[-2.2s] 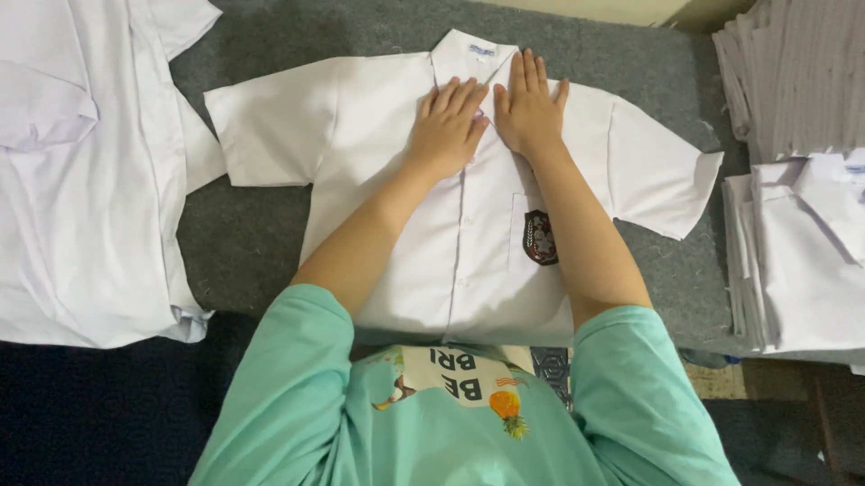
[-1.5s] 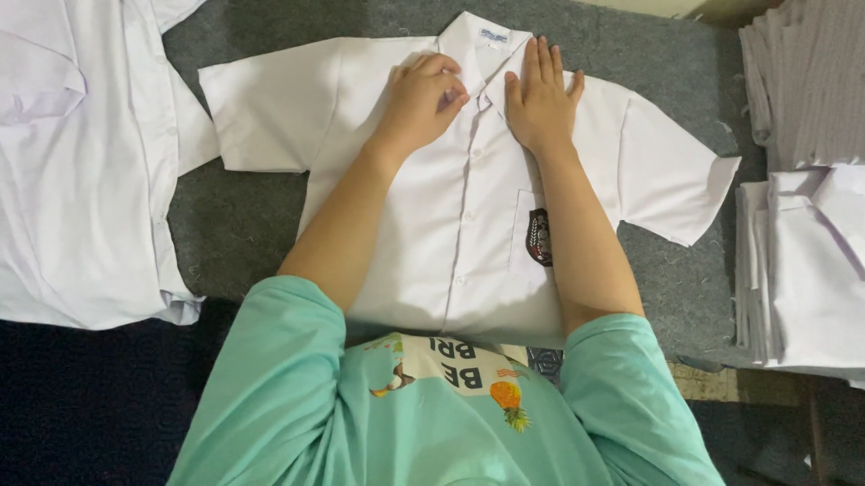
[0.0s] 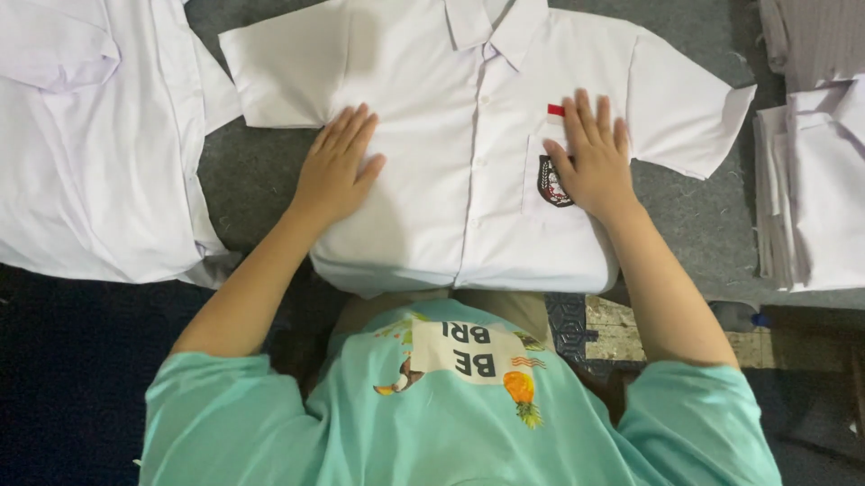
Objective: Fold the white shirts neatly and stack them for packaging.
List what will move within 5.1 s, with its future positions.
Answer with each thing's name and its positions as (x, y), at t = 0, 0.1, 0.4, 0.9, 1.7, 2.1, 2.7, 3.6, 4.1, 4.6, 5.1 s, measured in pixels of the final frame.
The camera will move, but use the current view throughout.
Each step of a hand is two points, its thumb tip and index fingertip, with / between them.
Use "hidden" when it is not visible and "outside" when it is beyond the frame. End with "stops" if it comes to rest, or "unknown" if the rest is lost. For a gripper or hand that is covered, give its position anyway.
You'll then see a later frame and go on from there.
white short-sleeved shirt with pocket badge: (473, 159) (473, 159) (473, 159) (491, 176) (489, 177) (450, 176) (484, 61) (484, 48) (484, 36) (486, 90) (481, 114)
left hand: (380, 158)/(374, 117) (371, 203)/(359, 158) (345, 224)/(317, 184) (350, 242)/(346, 263) (453, 39)/(428, 13) outside (226, 2)/(232, 3) unknown
right hand: (549, 142)/(568, 98) (571, 175)/(593, 136) (587, 206)/(618, 179) (626, 234)/(634, 246) (629, 242)/(639, 262) (573, 321)/(572, 310) unknown

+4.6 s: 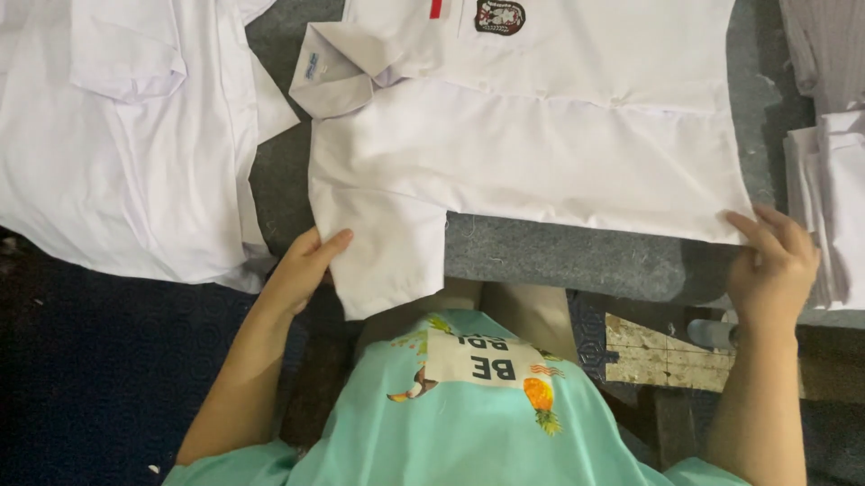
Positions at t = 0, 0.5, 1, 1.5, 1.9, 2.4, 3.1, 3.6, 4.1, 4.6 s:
white short-sleeved shirt with pocket badge: (527, 97) (523, 118) (523, 118) (523, 118) (523, 118) (504, 136) stops
left hand: (348, 233)/(356, 230) (378, 193)/(374, 186) (390, 162)/(379, 130) (495, 226)/(488, 181) (358, 204)/(327, 168) (308, 220)/(297, 199) (503, 61)/(483, 30) (425, 26)/outside (425, 16)/outside (381, 142)/(391, 110)
right hand: (762, 246)/(727, 219) (618, 218)/(610, 191) (620, 179)/(634, 152) (511, 206)/(523, 168) (697, 198)/(721, 174) (712, 273)/(719, 283) (524, 64)/(538, 36) (647, 40)/(695, 18) (655, 39)/(672, 19) (680, 157)/(698, 117)

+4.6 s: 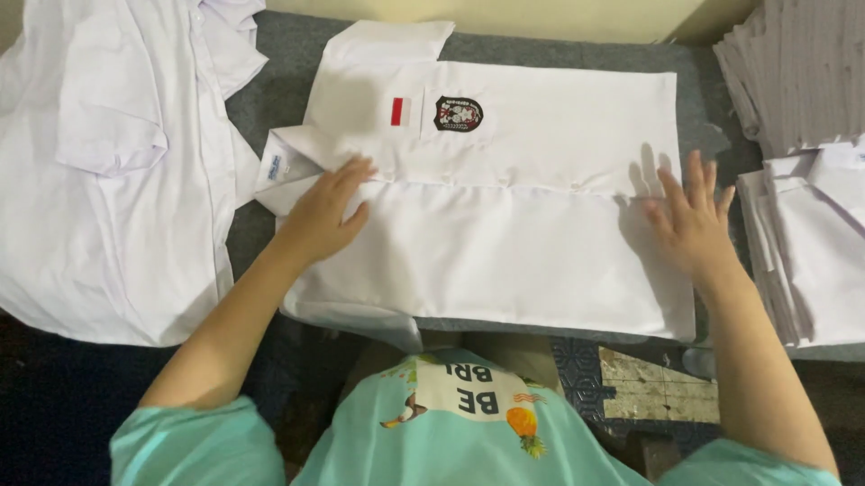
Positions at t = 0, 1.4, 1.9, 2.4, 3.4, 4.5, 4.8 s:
white short-sleeved shirt with pocket badge: (484, 186) hidden (487, 160) (487, 167) (490, 195) (488, 209) (492, 198)

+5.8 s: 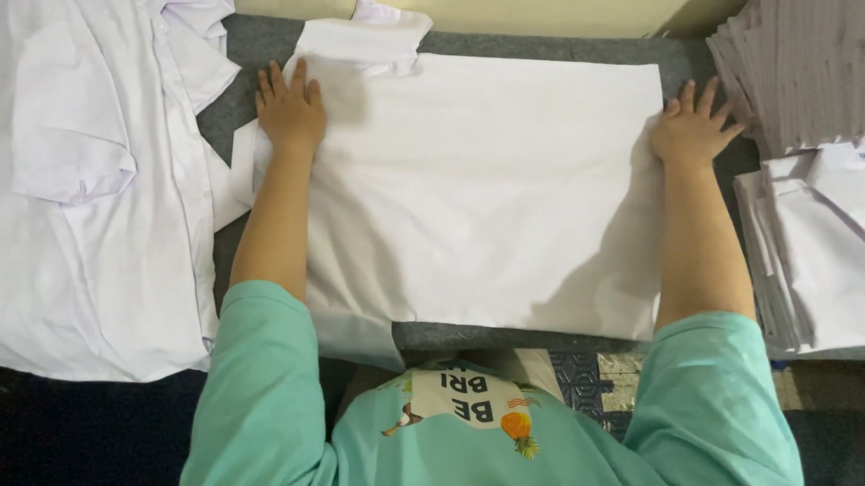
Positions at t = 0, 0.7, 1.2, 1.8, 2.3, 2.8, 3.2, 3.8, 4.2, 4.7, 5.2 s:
white short-sleeved shirt with pocket badge: (466, 192) (466, 192) (466, 192) (466, 192) (466, 192) (459, 201) (456, 206) (461, 213) (462, 216) (465, 178) (472, 161)
left hand: (311, 81)/(299, 59) (349, 180)/(339, 142) (434, 230)/(414, 188) (281, 277)/(276, 246) (407, 268)/(392, 228) (275, 291)/(250, 276) (259, 291)/(255, 315) (287, 335)/(268, 326) (296, 386)/(293, 409) (238, 123)/(285, 119) (281, 180)/(260, 219)
right hand: (676, 103)/(694, 80) (616, 172)/(627, 146) (515, 217)/(530, 175) (718, 261)/(763, 225) (514, 259)/(525, 222) (696, 311)/(708, 298) (671, 314)/(679, 328) (671, 355)/(668, 344) (678, 360)/(679, 343) (701, 193)/(704, 192) (669, 216)/(687, 241)

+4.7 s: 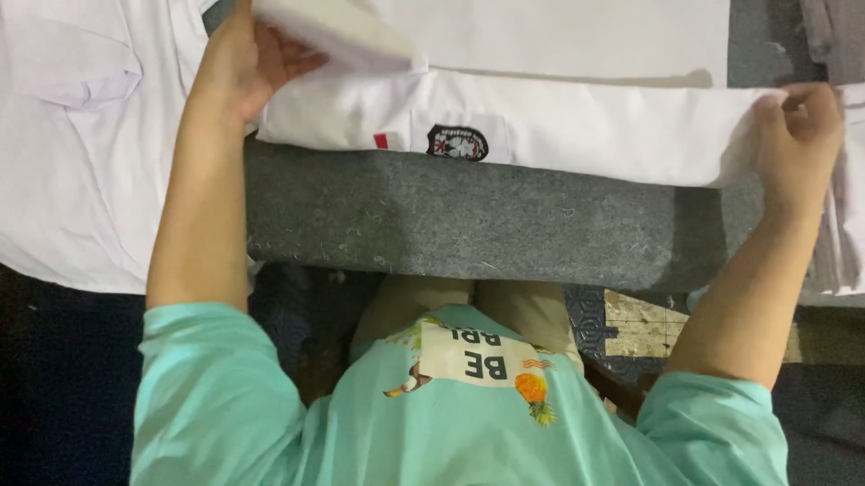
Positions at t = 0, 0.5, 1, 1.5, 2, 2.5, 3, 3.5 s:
white short-sleeved shirt with pocket badge: (507, 74) (514, 59) (513, 77) (511, 88) (502, 101) (497, 106) stops
left hand: outside (300, 71)/(276, 114) (275, 115)/(276, 130) (279, 124)/(274, 158) (265, 166)/(270, 183) (270, 172)/(272, 186) (324, 103)/(303, 86) (337, 37)/(333, 13)
right hand: (774, 103)/(777, 103) (726, 136)/(741, 165) (734, 173)/(750, 169) (720, 165)/(735, 180) (727, 183)/(730, 195) (725, 178)/(731, 182) (723, 152)/(748, 159) (706, 150)/(718, 150)

